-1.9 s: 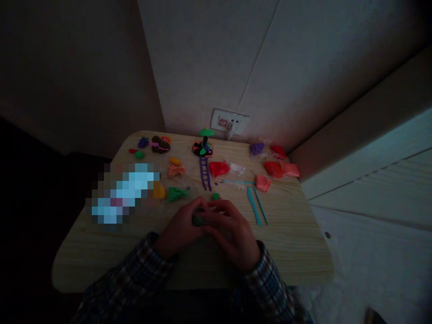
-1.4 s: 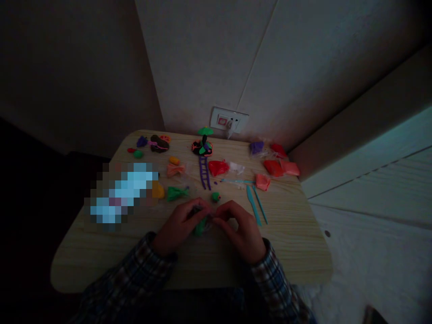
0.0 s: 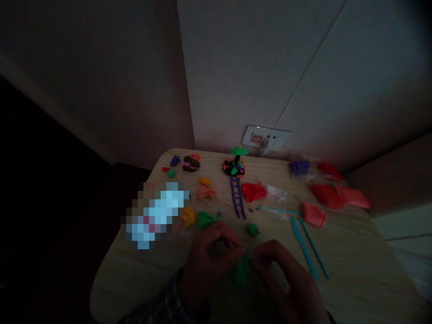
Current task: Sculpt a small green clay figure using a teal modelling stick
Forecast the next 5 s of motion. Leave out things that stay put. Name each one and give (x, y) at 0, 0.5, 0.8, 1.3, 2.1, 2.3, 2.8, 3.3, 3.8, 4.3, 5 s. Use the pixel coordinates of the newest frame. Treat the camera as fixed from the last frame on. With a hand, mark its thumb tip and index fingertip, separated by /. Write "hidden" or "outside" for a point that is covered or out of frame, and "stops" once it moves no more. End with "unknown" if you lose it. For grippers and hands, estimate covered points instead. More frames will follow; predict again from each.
light green clay in a clear bag: (241, 269) (244, 265) (249, 279) (261, 282) (295, 287) (336, 252) (286, 212) (290, 224) stops
left hand: (244, 250)/(240, 252) (242, 247)/(238, 249) (244, 248)/(238, 256) (247, 248)/(241, 249) (243, 241)/(241, 235) (250, 247)/(249, 233) (257, 244)/(263, 229) (254, 241)/(257, 231) (254, 241)/(256, 232) (236, 229)/(238, 212) (222, 226)/(226, 217)
right hand: (255, 261)/(256, 266) (255, 254)/(255, 262) (256, 258)/(261, 273) (263, 254)/(263, 256) (301, 259)/(294, 257) (349, 246)/(334, 241) (285, 223)/(295, 208) (281, 235)/(271, 226) (254, 240)/(253, 223) (252, 240)/(253, 226) (250, 239)/(252, 228)

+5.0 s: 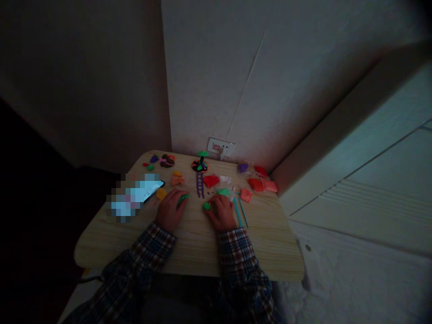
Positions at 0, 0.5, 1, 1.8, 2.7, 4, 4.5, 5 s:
left hand: (186, 198)/(189, 194) (185, 198)/(189, 194) (195, 209)/(200, 196) (201, 209)/(202, 200) (202, 208)/(203, 203) (199, 205)/(199, 204) stops

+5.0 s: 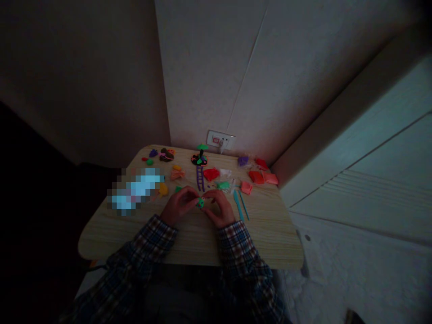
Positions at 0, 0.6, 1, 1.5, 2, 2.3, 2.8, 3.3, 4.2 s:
small green clay figure: (201, 202) (201, 204) (202, 201) (202, 197) (198, 193) (198, 194) (197, 196) stops
left hand: (200, 200)/(198, 199) (201, 202)/(198, 199) (201, 201)/(201, 196) (202, 203)/(201, 194) (199, 200)/(197, 191) (200, 201)/(194, 193) (201, 205)/(197, 190) (203, 205)/(201, 196) (203, 206)/(200, 197)
right hand: (202, 208)/(201, 199) (202, 209)/(201, 199) (204, 207)/(204, 199) (217, 197)/(218, 193) (246, 202)/(247, 197) (246, 201)/(246, 197) (243, 192)/(241, 186) (238, 183)/(235, 184) (223, 190)/(222, 189)

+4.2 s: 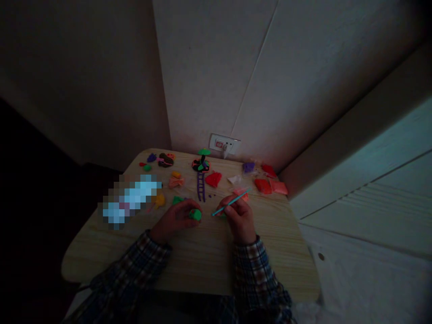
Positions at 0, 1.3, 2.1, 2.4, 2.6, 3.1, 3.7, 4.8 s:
teal modelling stick: (229, 203) (218, 209) (228, 209) (227, 204) (222, 206) (217, 207) (215, 207) (213, 209)
left hand: (201, 225)/(198, 212) (200, 221)/(196, 211) (200, 218)/(194, 207) (199, 217)/(194, 207) (199, 217)/(196, 206) (200, 217)/(196, 207) (198, 216)/(194, 206) (197, 214)/(194, 206)
right hand: (224, 207)/(224, 205) (211, 211)/(210, 211) (218, 207)/(222, 201) (231, 201)/(221, 203) (226, 204)/(229, 196) (239, 200)/(230, 201) (237, 200)/(228, 203) (234, 203)/(225, 206)

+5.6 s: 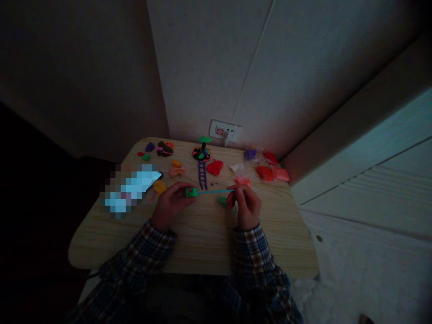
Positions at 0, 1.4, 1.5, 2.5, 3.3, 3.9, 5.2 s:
small green clay figure: (192, 193) (188, 191) (183, 187) (167, 183) (163, 180) (170, 180) (173, 183)
teal modelling stick: (217, 191) (212, 192) (206, 192) (182, 204) (178, 199) (178, 201) (179, 204)
left hand: (197, 199)/(192, 188) (194, 197)/(188, 184) (186, 193)/(180, 181) (168, 187)/(169, 184) (164, 182)/(165, 181) (168, 181)/(170, 181) (171, 181)/(173, 183)
right hand: (237, 188)/(228, 190) (233, 190)/(227, 205) (224, 194)/(220, 208) (188, 221)/(196, 240) (184, 212)/(183, 216) (182, 215)/(181, 224) (180, 217)/(180, 234)

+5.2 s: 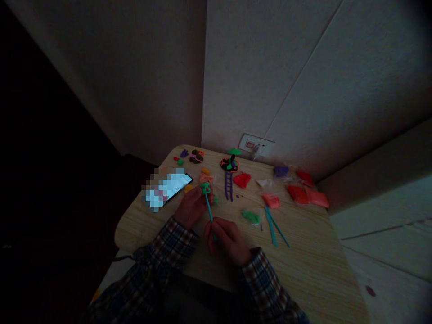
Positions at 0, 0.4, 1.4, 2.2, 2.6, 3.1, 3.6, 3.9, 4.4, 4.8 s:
left hand: (204, 186)/(205, 188) (204, 186)/(207, 185) (204, 186)/(208, 189) (204, 191)/(209, 192) (204, 192)/(207, 196) (203, 194)/(208, 196) (205, 198)/(207, 192) (207, 194)/(209, 192) stops
right hand: (211, 221)/(207, 238) (211, 224)/(208, 228) (213, 223)/(209, 228) (210, 222)/(215, 227) (212, 221)/(211, 232) (211, 221)/(210, 234) (213, 220)/(218, 227) (219, 216)/(214, 230) (216, 217)/(221, 224) (223, 212)/(218, 228)

